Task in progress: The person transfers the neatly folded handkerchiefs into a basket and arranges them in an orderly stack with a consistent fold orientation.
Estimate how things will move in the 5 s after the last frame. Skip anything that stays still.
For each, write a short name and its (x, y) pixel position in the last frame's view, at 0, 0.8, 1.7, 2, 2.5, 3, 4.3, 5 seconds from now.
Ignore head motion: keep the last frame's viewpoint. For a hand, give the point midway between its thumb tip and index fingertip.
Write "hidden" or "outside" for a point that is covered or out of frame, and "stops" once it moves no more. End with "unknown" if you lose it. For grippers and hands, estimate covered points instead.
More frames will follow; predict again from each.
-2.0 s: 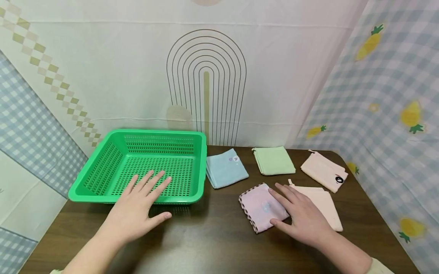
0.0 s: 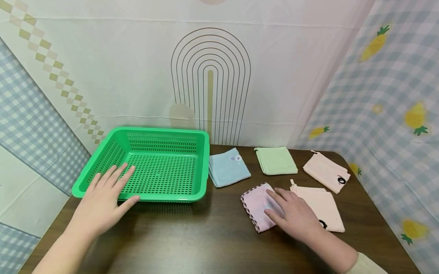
left hand: (140, 182) (123, 175) stops

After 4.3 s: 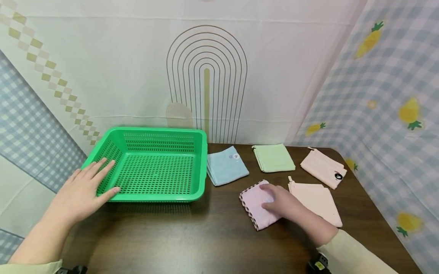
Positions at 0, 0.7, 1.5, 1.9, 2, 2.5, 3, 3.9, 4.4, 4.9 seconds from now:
pink handkerchief with striped trim: (262, 204) (262, 205) (261, 205) (259, 204) (259, 204) (258, 202) (260, 197) (261, 184) (261, 178) (258, 171)
right hand: (263, 195) (263, 198) (264, 198) (265, 196) (265, 195) (264, 192) (266, 188) (270, 179) (270, 173) (267, 167)

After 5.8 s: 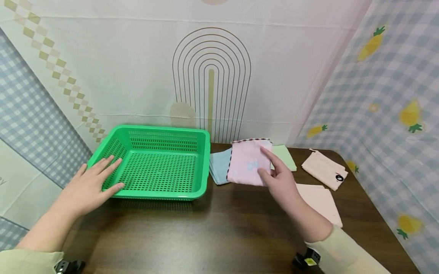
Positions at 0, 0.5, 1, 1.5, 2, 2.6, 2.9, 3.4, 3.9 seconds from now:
pink handkerchief with striped trim: (250, 162) (243, 159) (235, 156) (224, 155) (215, 156) (203, 158) (199, 160) (192, 160) (188, 161)
right hand: (261, 158) (254, 155) (246, 152) (236, 151) (226, 152) (213, 154) (207, 155) (200, 155) (196, 156)

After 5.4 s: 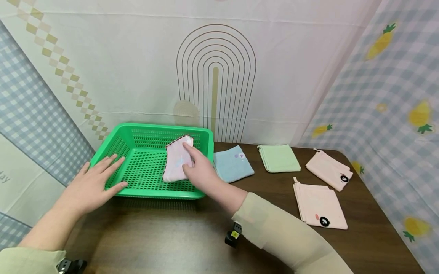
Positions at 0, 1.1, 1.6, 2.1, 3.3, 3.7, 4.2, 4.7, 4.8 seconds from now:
pink handkerchief with striped trim: (179, 159) (174, 158) (172, 159) (173, 164) (174, 168) stops
right hand: (185, 152) (180, 151) (180, 152) (182, 157) (181, 158) (177, 156) (171, 158) stops

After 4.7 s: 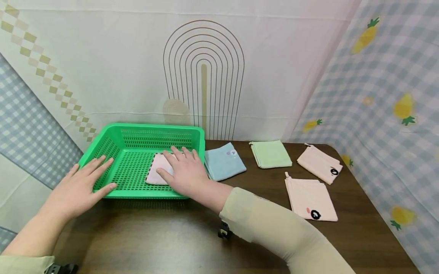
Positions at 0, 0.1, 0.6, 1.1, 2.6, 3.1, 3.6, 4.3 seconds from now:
right hand: (162, 160) (164, 160) (174, 162) (183, 167) (220, 176) (232, 180) (244, 181) (260, 184)

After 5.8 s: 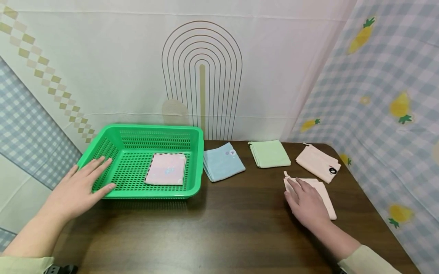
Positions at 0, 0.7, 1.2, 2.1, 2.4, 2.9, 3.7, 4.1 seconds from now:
right hand: (288, 186) (303, 186) (307, 187) (312, 189) stops

